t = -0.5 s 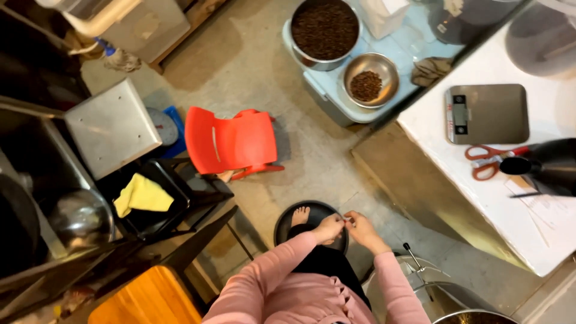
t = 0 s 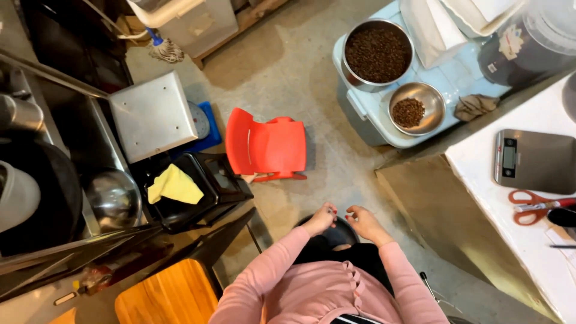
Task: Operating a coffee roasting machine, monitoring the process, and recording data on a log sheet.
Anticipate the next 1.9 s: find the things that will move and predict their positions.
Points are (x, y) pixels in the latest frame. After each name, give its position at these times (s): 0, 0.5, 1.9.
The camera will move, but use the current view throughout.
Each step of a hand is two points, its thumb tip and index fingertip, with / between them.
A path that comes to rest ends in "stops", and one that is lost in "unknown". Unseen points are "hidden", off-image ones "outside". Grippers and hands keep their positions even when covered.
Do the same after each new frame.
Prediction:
left hand: (337, 212)/(339, 212) (317, 197)/(320, 196) (294, 22)/(295, 16)
right hand: (348, 217)/(345, 211) (322, 201)/(319, 196) (305, 30)/(301, 31)

